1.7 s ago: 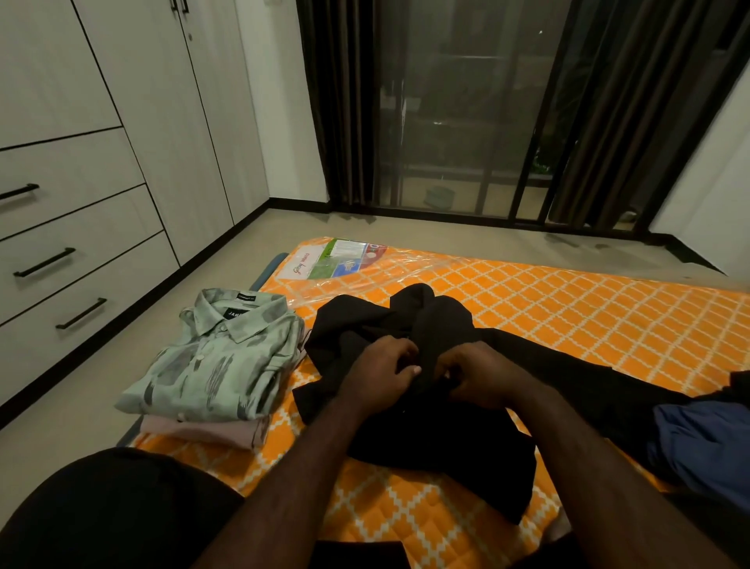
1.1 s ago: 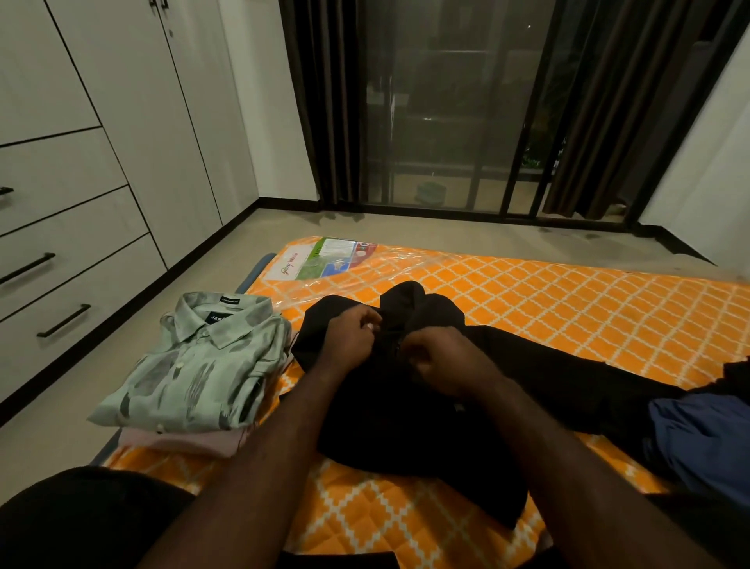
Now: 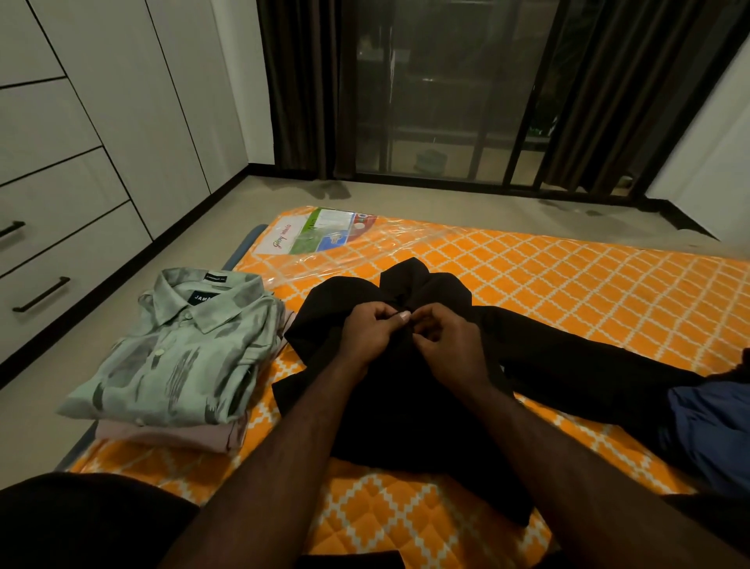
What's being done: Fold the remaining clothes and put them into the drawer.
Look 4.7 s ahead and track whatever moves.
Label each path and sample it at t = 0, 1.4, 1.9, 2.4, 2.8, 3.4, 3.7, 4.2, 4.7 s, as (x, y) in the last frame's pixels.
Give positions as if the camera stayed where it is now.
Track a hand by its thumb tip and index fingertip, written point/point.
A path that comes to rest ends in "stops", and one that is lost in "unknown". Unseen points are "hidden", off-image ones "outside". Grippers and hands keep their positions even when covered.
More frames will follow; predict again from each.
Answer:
black trousers: (398, 375) (397, 380) (397, 379) (404, 372) (410, 374) (411, 370) (424, 365) stops
left hand: (407, 314)/(406, 322) (366, 290)/(366, 297) (386, 312)/(375, 313) (354, 400)/(303, 359) (331, 404)/(324, 362) (316, 400)/(301, 396) (310, 405)/(291, 384) (300, 400)/(312, 377) (297, 377)/(284, 363)
right hand: (412, 335)/(410, 317) (394, 382)/(393, 368) (433, 378)/(428, 371) (472, 421)/(486, 401) (514, 396)/(497, 381) (509, 419)/(521, 410) (550, 362)/(543, 351) (534, 361)/(527, 337) (583, 399)/(559, 392)

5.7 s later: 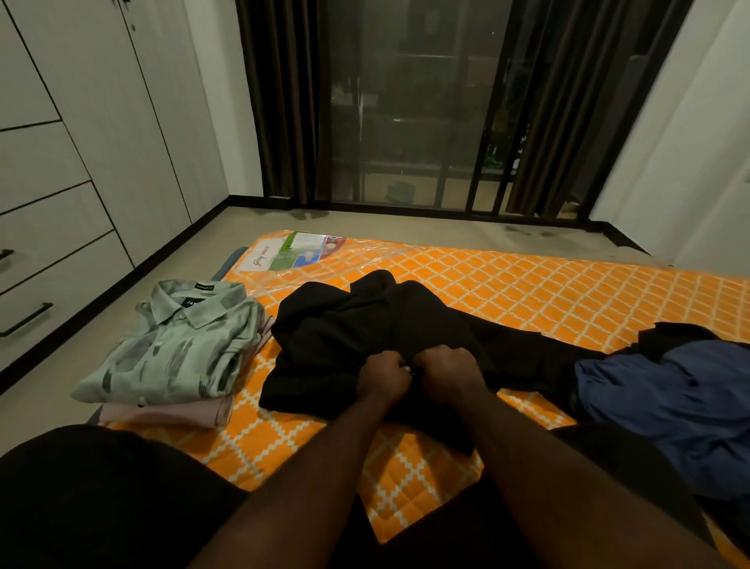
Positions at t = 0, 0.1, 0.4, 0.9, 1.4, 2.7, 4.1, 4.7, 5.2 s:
black trousers: (377, 343) (378, 343) (376, 343) (377, 343) (372, 353) (368, 352) (372, 99) outside outside
left hand: (407, 365)/(403, 371) (405, 365)/(402, 371) (399, 364)/(398, 367) (397, 382)/(397, 385) (352, 370)/(338, 368) (340, 348)/(327, 328) outside outside outside
right hand: (417, 368)/(419, 371) (417, 365)/(418, 370) (408, 362)/(408, 368) (419, 364)/(410, 354) (468, 385)/(482, 357) (400, 339)/(406, 320) outside outside outside

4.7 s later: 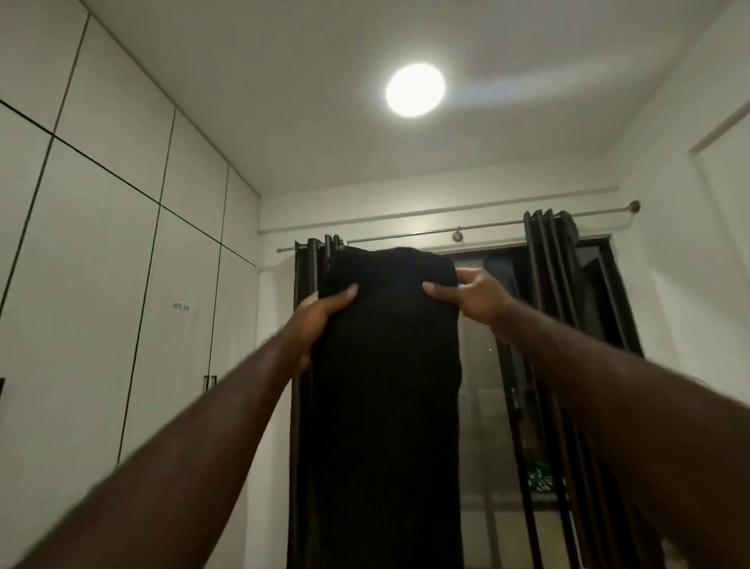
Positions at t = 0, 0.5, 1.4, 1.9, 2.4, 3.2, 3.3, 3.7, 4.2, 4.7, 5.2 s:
black trousers: (387, 428) (406, 460) (406, 488) hidden hidden outside outside outside outside outside outside
left hand: (359, 292)/(354, 294) (356, 284)/(363, 301) (384, 311)/(373, 299) unknown
right hand: (424, 285)/(429, 281) (443, 282)/(453, 271) (469, 303)/(453, 333) unknown

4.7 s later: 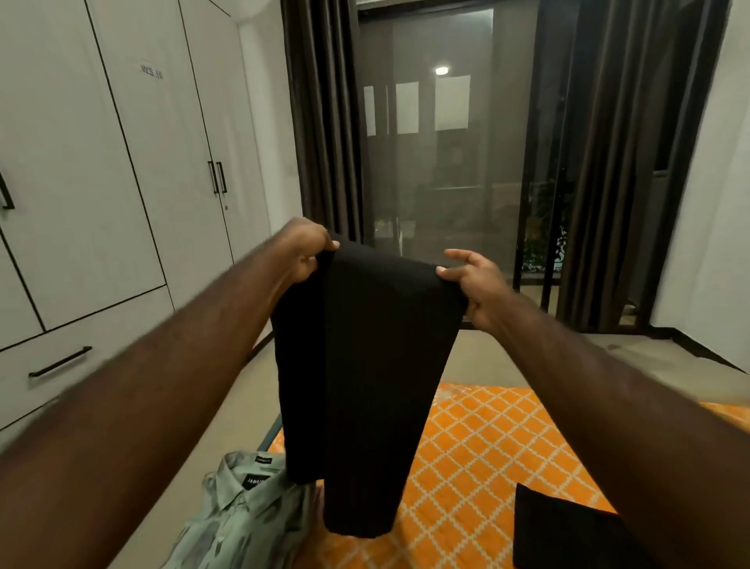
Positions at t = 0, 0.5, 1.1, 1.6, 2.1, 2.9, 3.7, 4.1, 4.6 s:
black trousers: (366, 370) (405, 391) (400, 389) (403, 354) (412, 352) (409, 527) (408, 519) (405, 491) (411, 499)
left hand: (334, 248)/(337, 238) (349, 261)/(353, 254) (352, 286)/(350, 262) (366, 257)/(367, 257) (360, 342)/(370, 326) (348, 565)/(381, 519) outside/(376, 535) (368, 546)/(367, 508) (369, 508)/(362, 519)
right hand: (436, 274)/(439, 256) (442, 265)/(441, 265) (448, 278)/(443, 266) (454, 262)/(456, 255) (466, 358)/(462, 347) outside outside/(444, 548) (465, 559)/(448, 534) (462, 521)/(468, 520)

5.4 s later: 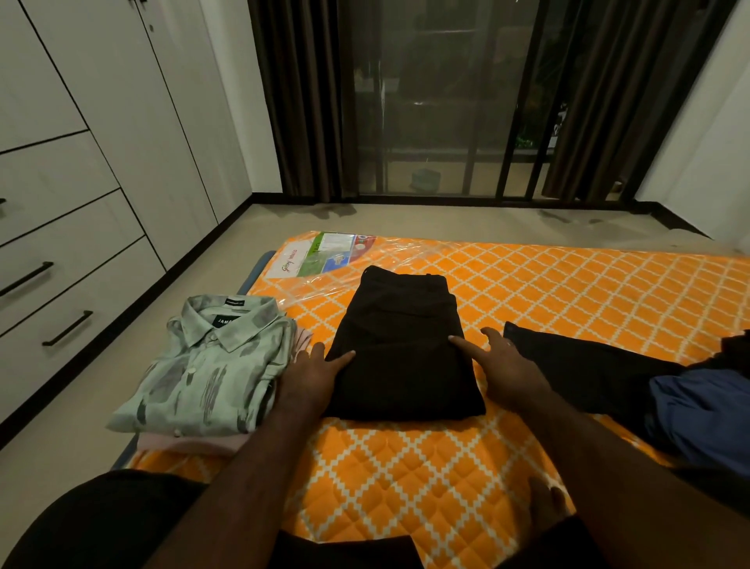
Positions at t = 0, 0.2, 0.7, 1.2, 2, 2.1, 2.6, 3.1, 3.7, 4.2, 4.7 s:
black trousers: (402, 350) (401, 349) (402, 344) (420, 337) (411, 380) (409, 380) (406, 385) (399, 391) (393, 381) (398, 348) (394, 333)
left hand: (339, 383)/(351, 346) (337, 389)/(354, 349) (332, 384)/(363, 353) (369, 396)/(355, 322) (367, 355)/(352, 357) (365, 359)/(352, 364) (359, 342)/(327, 328) (387, 380)/(353, 429) (390, 372)/(362, 384) (387, 357)/(374, 335) (382, 336)/(378, 331)
right hand: (495, 382)/(453, 335) (482, 394)/(454, 338) (461, 369)/(450, 341) (477, 326)/(470, 338) (470, 353)/(485, 366) (467, 351)/(484, 365) (457, 362)/(483, 371) (414, 349)/(411, 326) (419, 373)/(444, 360) (427, 342)/(428, 354) (421, 339)/(409, 336)

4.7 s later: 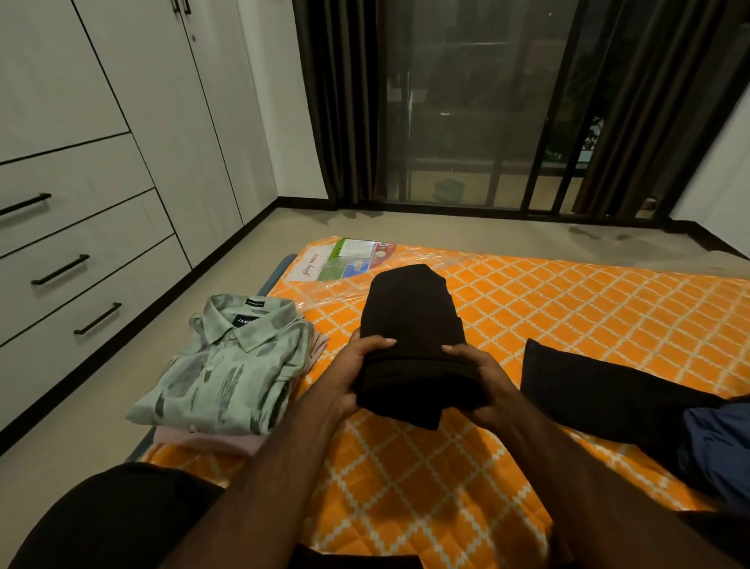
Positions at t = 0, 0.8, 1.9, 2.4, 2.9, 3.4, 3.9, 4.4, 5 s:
black trousers: (414, 344) (323, 241) (320, 279) stops
black trousers: (604, 397) hidden (639, 402) (641, 399) (535, 375) (472, 357) (498, 397) (483, 416) hidden
blue garment: (721, 452) (721, 452) (721, 452) (721, 452) (721, 452) outside (716, 413) (580, 409) (526, 289)
left hand: (401, 346)/(396, 340) (317, 244)/(289, 236) (486, 429)/(476, 394) (503, 426)/(493, 389) (486, 401)/(457, 381) (416, 327)/(403, 333) (461, 320)/(474, 319) (390, 268)/(387, 257) (409, 259)/(415, 223)
right hand: (441, 351)/(428, 347) (341, 249)/(344, 240) (522, 392)/(531, 375) (568, 402)/(575, 397) (443, 355)/(431, 352) (528, 428)/(521, 361) (453, 296)/(483, 284) (440, 314)/(447, 298) (547, 129)/(539, 111)

